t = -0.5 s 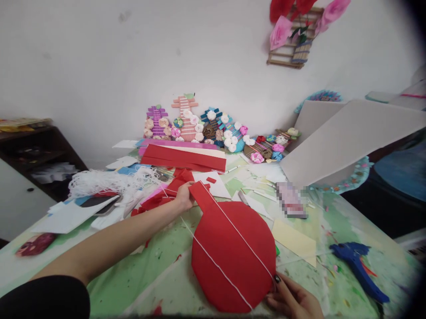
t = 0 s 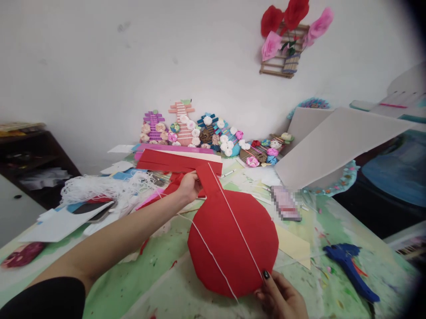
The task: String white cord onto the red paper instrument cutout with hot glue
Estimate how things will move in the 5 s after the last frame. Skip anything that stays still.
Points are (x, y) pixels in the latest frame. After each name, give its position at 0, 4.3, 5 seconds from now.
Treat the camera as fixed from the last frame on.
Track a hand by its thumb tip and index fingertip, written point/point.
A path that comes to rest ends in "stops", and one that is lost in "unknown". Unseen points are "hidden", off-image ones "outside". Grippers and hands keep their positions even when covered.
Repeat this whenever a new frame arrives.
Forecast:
white cord: (237, 223) (202, 208) (221, 195)
right hand: (262, 273)/(256, 274) (216, 217)/(219, 218) (234, 214)/(234, 212)

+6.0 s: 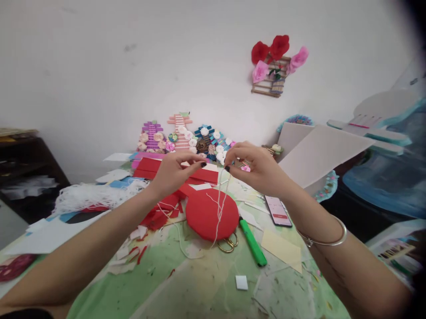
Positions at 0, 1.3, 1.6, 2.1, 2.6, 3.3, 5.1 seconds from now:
white cord: (220, 193) (210, 203) (210, 203) (211, 202) (211, 193) (188, 147) (213, 169)
left hand: (202, 164)/(204, 163) (205, 170)/(206, 173) (207, 173)/(210, 171) (211, 173)/(212, 171) (204, 149)/(209, 153) (186, 81)/(189, 88) (176, 186)/(176, 186)
right hand: (233, 168)/(228, 171) (217, 171)/(214, 174) (217, 172)/(213, 174) (219, 171)/(215, 173) (214, 175)/(212, 175) (183, 183)/(181, 177) (245, 142)/(249, 145)

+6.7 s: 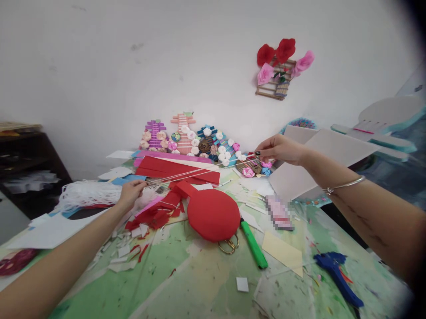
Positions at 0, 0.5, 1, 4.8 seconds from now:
white cord: (202, 170) (202, 170) (204, 169) (188, 181)
left hand: (148, 183)/(147, 185) (146, 184)/(145, 184) (146, 188)/(146, 187) (188, 125)/(191, 125)
right hand: (256, 157)/(257, 158) (261, 157)/(257, 154) (262, 154)/(261, 153) (251, 119)/(247, 129)

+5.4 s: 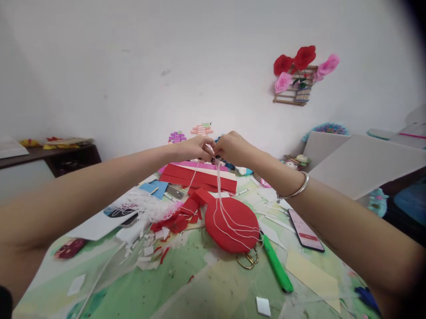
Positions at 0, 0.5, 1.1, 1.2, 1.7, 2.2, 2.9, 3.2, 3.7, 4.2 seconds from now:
white cord: (220, 191) (219, 194) (218, 191) (218, 191) (222, 192) (225, 162) (207, 169) (202, 165) (177, 149) (174, 150)
left hand: (214, 161)/(221, 156) (218, 159)/(224, 149) (212, 153)/(215, 147) (211, 153)/(213, 148) (209, 155)/(210, 152) (183, 141)/(186, 139) (162, 130)/(163, 126) (170, 119)/(166, 114) (173, 85)/(168, 77) (165, 70)/(167, 57)
right hand: (222, 151)/(221, 158) (217, 154)/(216, 157) (222, 153)/(218, 153) (218, 154)/(215, 158) (217, 156)/(216, 160) (256, 166)/(256, 168) (267, 193)/(266, 198) (250, 199)/(250, 197) (200, 207)/(201, 205) (175, 209)/(173, 210)

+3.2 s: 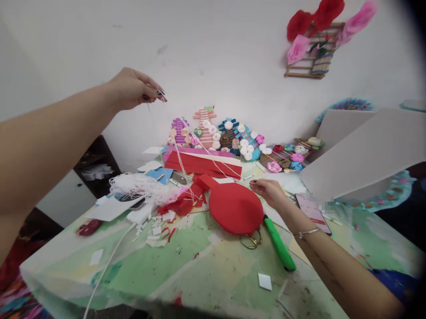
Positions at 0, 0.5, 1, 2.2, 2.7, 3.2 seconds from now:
white cord: (203, 149) (174, 131) (172, 133) (194, 152) (221, 183) (234, 189)
left hand: (166, 99)/(161, 93) (163, 54)/(156, 43) (152, 35)/(152, 17) (142, 92)/(139, 85) (179, 154)/(179, 155) unknown
right hand: (254, 183)/(254, 182) (202, 191)/(203, 190) (179, 194)/(178, 195) (230, 191)/(234, 193) (272, 210)/(272, 210) (295, 218)/(296, 219)

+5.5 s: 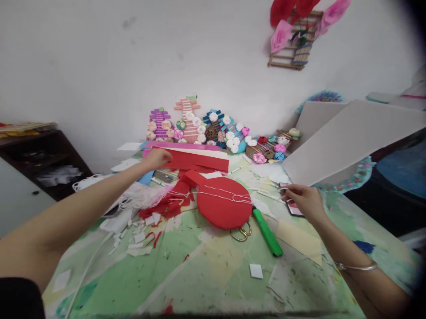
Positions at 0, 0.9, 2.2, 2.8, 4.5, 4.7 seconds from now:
white cord: (225, 192) (223, 196) (221, 187) (222, 187) (271, 122) (277, 117)
right hand: (283, 191)/(281, 190) (225, 181)/(220, 175) (255, 206)/(254, 207) (264, 207)/(263, 210) (278, 12)/(277, 17) outside

